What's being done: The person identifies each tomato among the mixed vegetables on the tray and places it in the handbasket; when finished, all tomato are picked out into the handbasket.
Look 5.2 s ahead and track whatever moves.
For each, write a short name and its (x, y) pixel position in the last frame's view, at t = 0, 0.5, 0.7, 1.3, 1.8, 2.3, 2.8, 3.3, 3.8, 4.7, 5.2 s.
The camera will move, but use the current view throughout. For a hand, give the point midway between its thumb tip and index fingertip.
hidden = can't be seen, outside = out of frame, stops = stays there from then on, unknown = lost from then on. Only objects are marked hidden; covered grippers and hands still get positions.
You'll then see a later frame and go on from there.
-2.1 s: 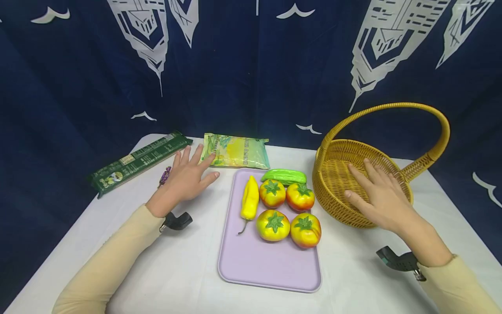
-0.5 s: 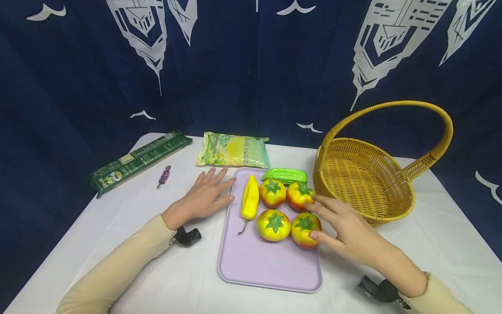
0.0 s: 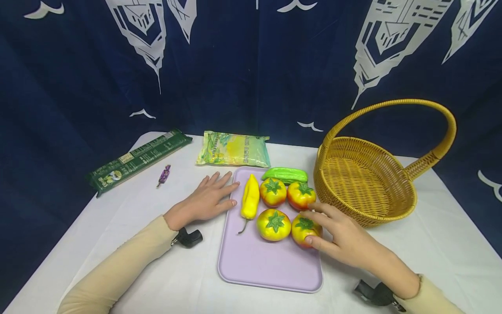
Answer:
yellow-red tomato: (307, 230) (306, 230) (306, 231) (306, 231) (307, 230) (308, 230) (309, 230) (309, 230) (312, 226) (333, 182) (339, 171)
right hand: (308, 228) (306, 233) (307, 234) (308, 234) (308, 234) (309, 236) (311, 236) (312, 236) (316, 233) (337, 186) (344, 169)

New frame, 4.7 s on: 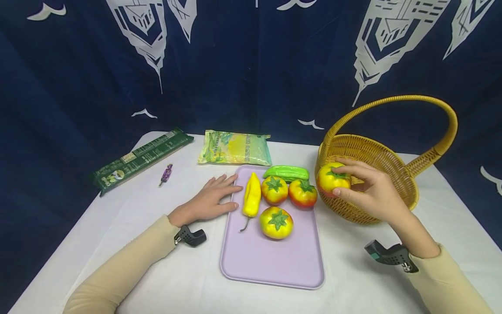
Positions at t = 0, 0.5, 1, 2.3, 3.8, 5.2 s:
yellow-red tomato: (334, 179) (341, 169) (341, 169) (339, 178) stops
right hand: (338, 183) (345, 166) (346, 165) (343, 176) (346, 179) (348, 174)

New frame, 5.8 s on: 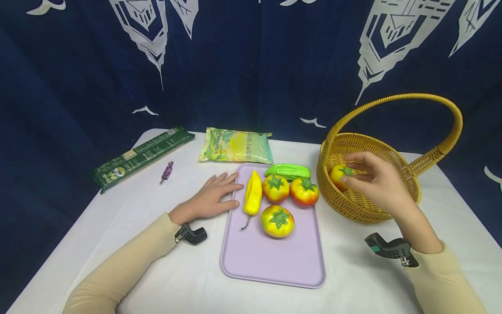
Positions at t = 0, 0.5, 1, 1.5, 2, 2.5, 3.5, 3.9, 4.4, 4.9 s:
yellow-red tomato: (277, 221) (277, 221) (277, 221) (278, 221) (277, 220) (277, 222) (276, 232) stops
right hand: (347, 170) (305, 209) (292, 224) (288, 228) (285, 229) (286, 229) (283, 235) stops

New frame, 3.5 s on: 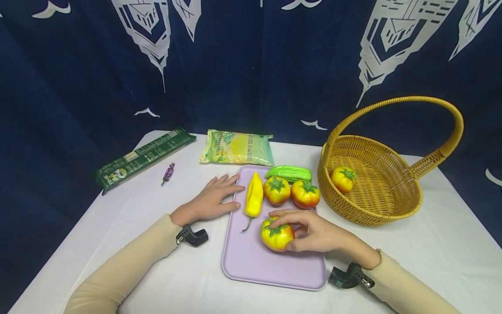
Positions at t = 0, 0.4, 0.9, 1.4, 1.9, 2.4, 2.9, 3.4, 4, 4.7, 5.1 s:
yellow-red tomato: (277, 234) (277, 235) (277, 235) (277, 235) (277, 235) (287, 223) (308, 203) (343, 176) (358, 168) (370, 170) (370, 174)
right hand: (284, 237) (284, 239) (284, 238) (284, 238) (284, 238) (294, 227) (317, 208) (353, 179) (367, 171) (376, 170) (375, 173)

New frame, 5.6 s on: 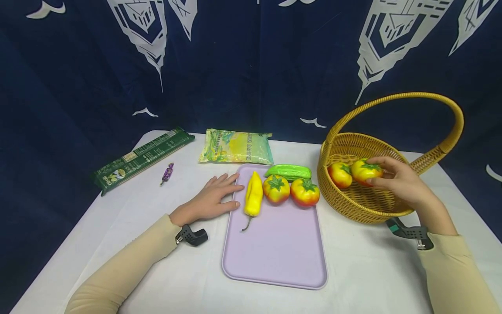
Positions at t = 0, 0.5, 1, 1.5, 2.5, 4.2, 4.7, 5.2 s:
right hand: (371, 171) (368, 176) (366, 178) (367, 180) (367, 176) (350, 171) (323, 185) (308, 193)

